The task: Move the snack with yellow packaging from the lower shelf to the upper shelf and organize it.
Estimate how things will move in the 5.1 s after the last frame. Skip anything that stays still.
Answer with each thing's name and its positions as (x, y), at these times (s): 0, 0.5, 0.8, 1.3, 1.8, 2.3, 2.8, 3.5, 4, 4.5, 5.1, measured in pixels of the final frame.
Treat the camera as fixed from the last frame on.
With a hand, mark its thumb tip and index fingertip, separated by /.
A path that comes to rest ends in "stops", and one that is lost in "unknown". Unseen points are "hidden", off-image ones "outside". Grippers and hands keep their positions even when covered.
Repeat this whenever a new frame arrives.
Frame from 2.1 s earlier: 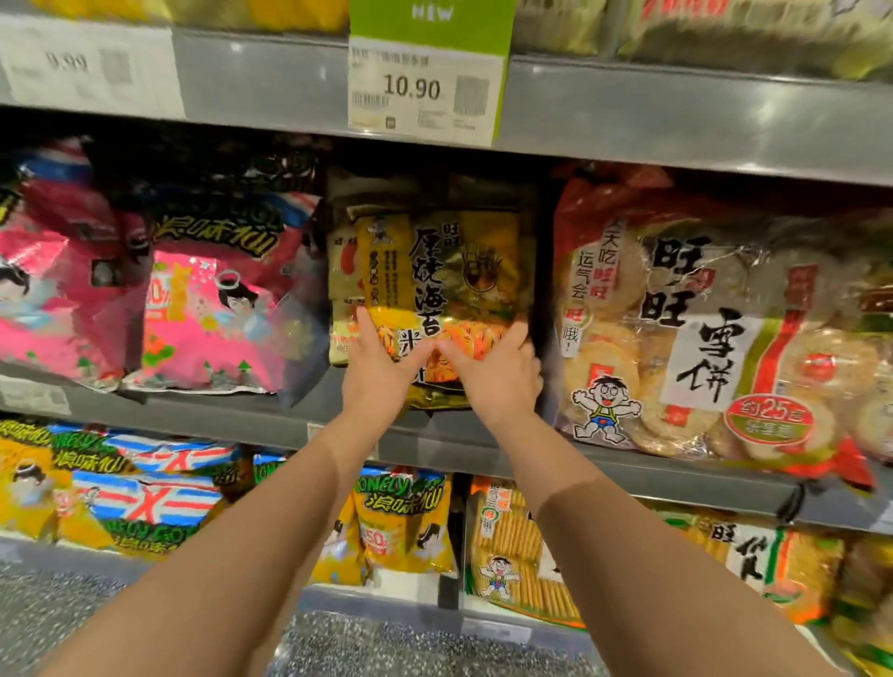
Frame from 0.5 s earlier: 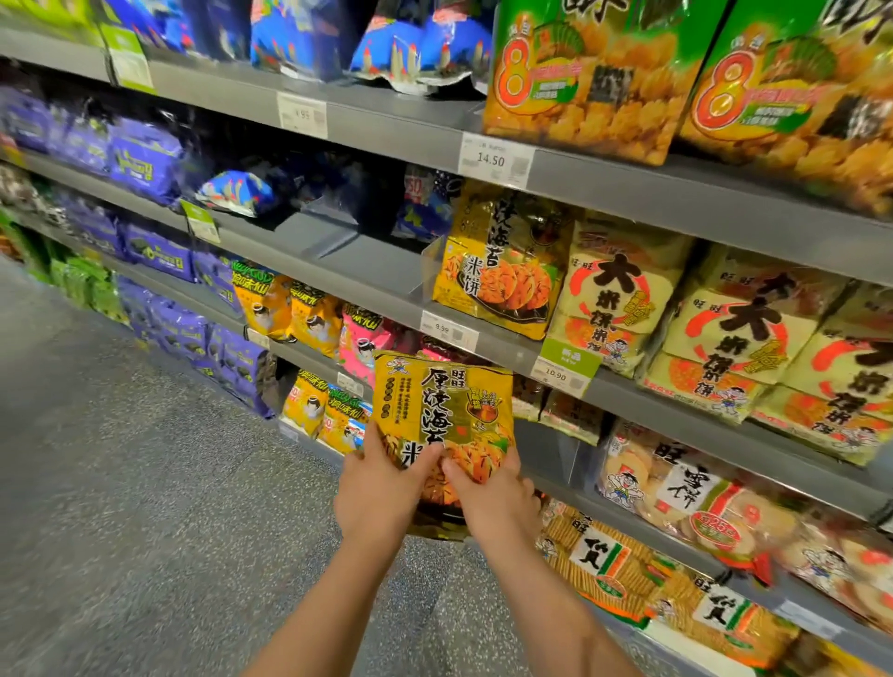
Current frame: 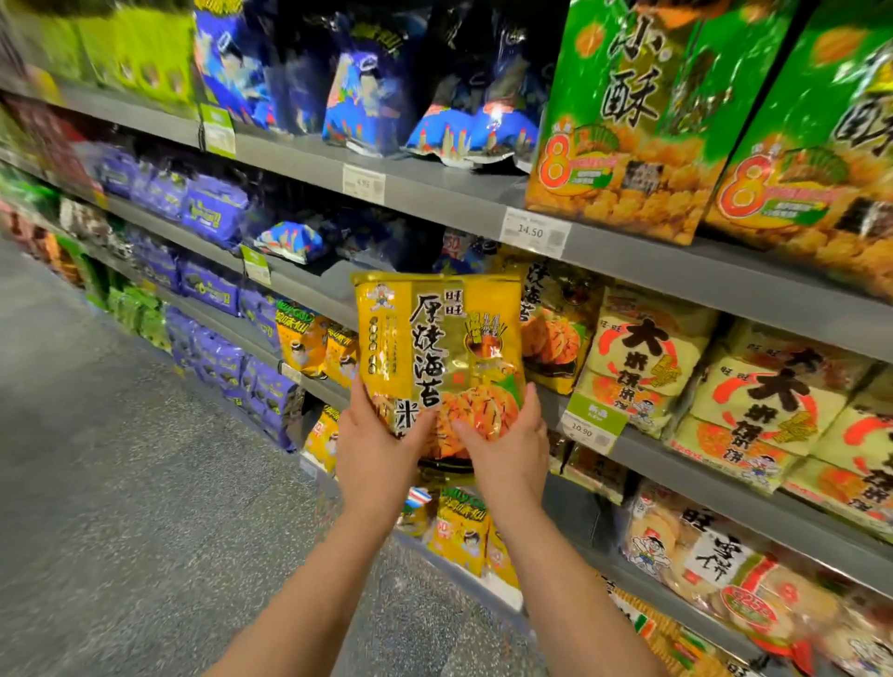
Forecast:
yellow seaweed rice cracker bag: (441, 366) (533, 320) (532, 328) (543, 325) (546, 322) (544, 316) (542, 319) (543, 319) (543, 315) (542, 314) (538, 309)
left hand: (436, 408)/(356, 370) (509, 339)/(477, 277) (511, 341)/(472, 283) (515, 319)/(488, 275) (497, 345)/(486, 287) (508, 352)/(504, 317) (498, 358)/(508, 290) (484, 365)/(504, 298) (485, 352)/(506, 290) (511, 339)/(517, 276) (527, 349)/(522, 299)
right hand: (455, 414)/(533, 379) (542, 355)/(612, 325) (523, 373)/(583, 330) (510, 372)/(534, 331) (505, 393)/(528, 355) (525, 389)/(540, 358) (533, 359)/(550, 303) (515, 362)/(552, 313) (521, 342)/(549, 289) (523, 340)/(549, 289) (526, 352)/(548, 314)

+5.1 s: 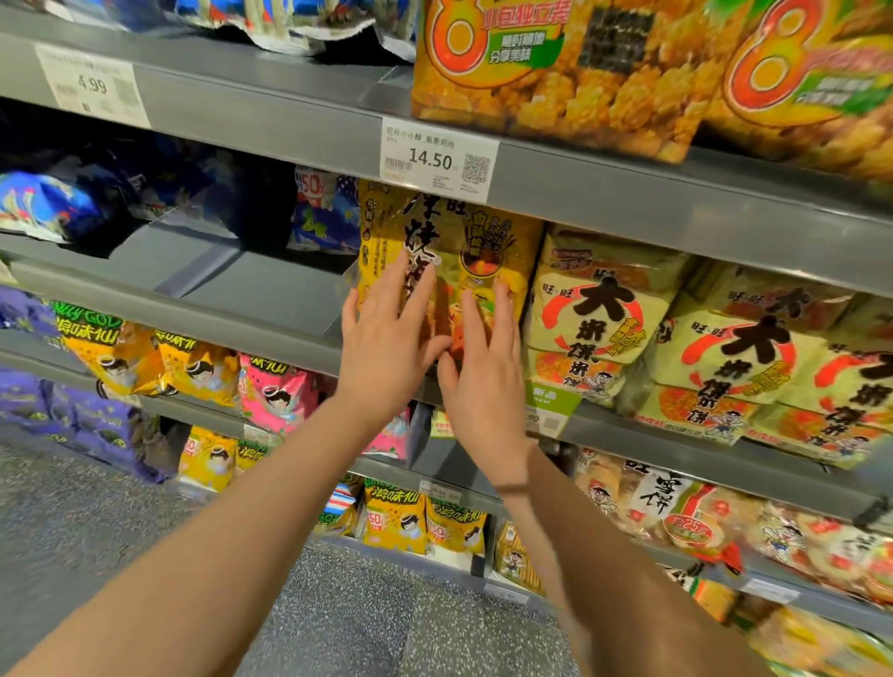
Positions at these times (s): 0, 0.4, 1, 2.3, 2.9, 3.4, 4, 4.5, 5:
yellow seaweed rice cracker bag: (445, 268) (422, 274) stops
pale yellow rice cracker pack: (441, 423) (441, 423) (441, 423) (475, 451) (497, 552) (540, 484) (603, 320) (606, 324) (628, 344)
left hand: (446, 336)/(427, 267) (479, 379)/(462, 338) (481, 455)/(468, 431) (486, 494)/(432, 453) (514, 629)/(427, 557) (553, 588)/(428, 504) (575, 384)/(548, 314) (576, 379)/(535, 293) (586, 414)/(538, 337)
right hand: (447, 344)/(467, 284) (489, 392)/(505, 341) (489, 463)/(489, 436) (481, 472)/(507, 451) (497, 596)/(520, 572) (530, 554)/(575, 517) (603, 362)/(659, 316) (597, 348)/(652, 310) (605, 384)/(651, 351)

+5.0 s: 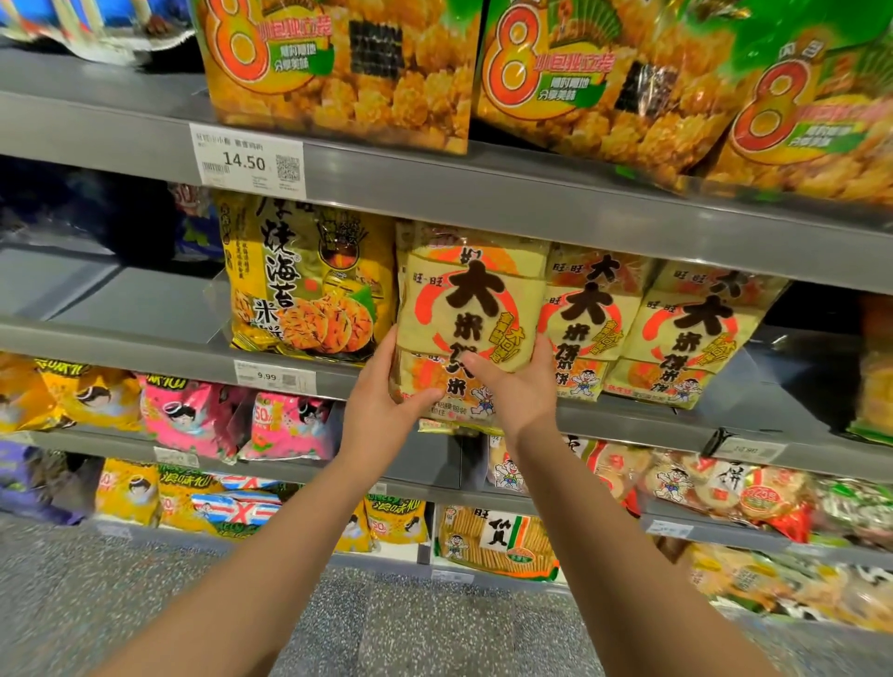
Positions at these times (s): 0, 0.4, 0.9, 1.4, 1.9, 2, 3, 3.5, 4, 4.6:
pale yellow rice cracker pack: (469, 318) (464, 301) stops
left hand: (446, 387)/(401, 322) (443, 358)/(413, 309) (438, 359)/(403, 314) (439, 348)/(410, 310) (431, 347)/(406, 276) (423, 346)/(431, 296) (424, 371)/(434, 302) (418, 365)/(449, 273) (415, 363)/(446, 272) (431, 372)/(427, 288)
right hand: (460, 357)/(505, 324) (463, 328)/(507, 301) (451, 372)/(531, 315) (438, 414)/(455, 376) (441, 378)/(452, 381) (444, 382)/(454, 382) (457, 398)/(448, 370) (449, 362)/(485, 287) (448, 356)/(480, 284) (452, 359)/(497, 292)

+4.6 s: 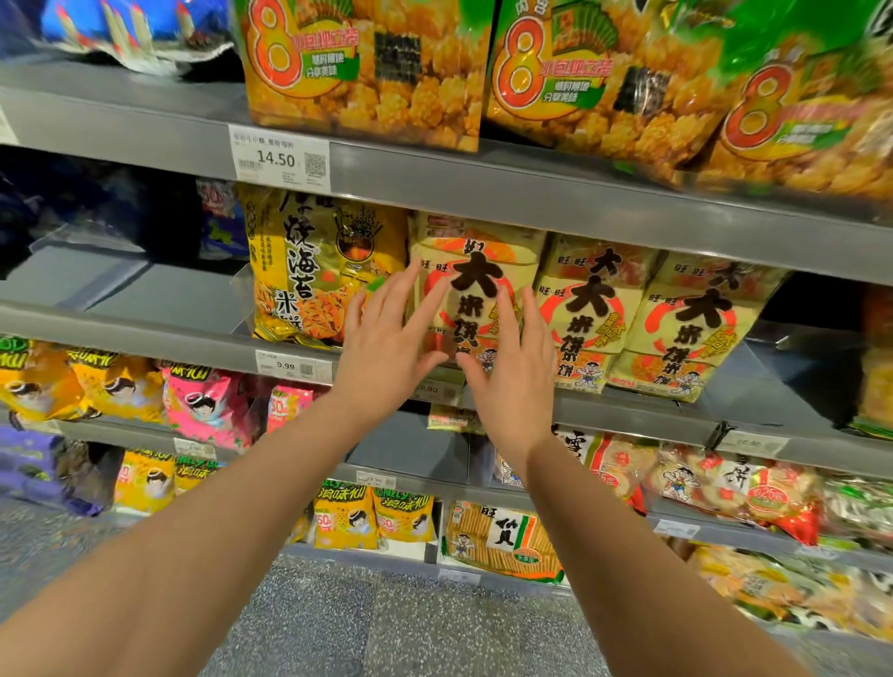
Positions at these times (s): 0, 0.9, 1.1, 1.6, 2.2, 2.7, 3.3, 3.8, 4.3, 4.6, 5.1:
pale yellow rice cracker pack: (453, 420) (453, 420) (449, 405) (438, 410) (426, 477) (440, 561) (759, 410) (783, 310) (766, 333) (779, 334) (840, 330)
left hand: (442, 360)/(438, 278) (407, 422)/(400, 404) (420, 420)/(409, 409) (427, 416)/(411, 416) (398, 473)/(394, 489) (396, 510)/(373, 556) (638, 421)/(597, 427) (685, 363)/(646, 347) (659, 379)/(629, 361) (663, 369)/(629, 347) (662, 388)/(710, 306)
right hand: (461, 347)/(505, 282) (438, 421)/(456, 421) (455, 416)/(457, 420) (447, 390)/(476, 397) (442, 456)/(463, 449) (451, 503)/(458, 504) (696, 410)/(702, 382) (744, 331)/(754, 303) (719, 352)/(728, 340) (718, 360)/(734, 348) (809, 310)/(803, 293)

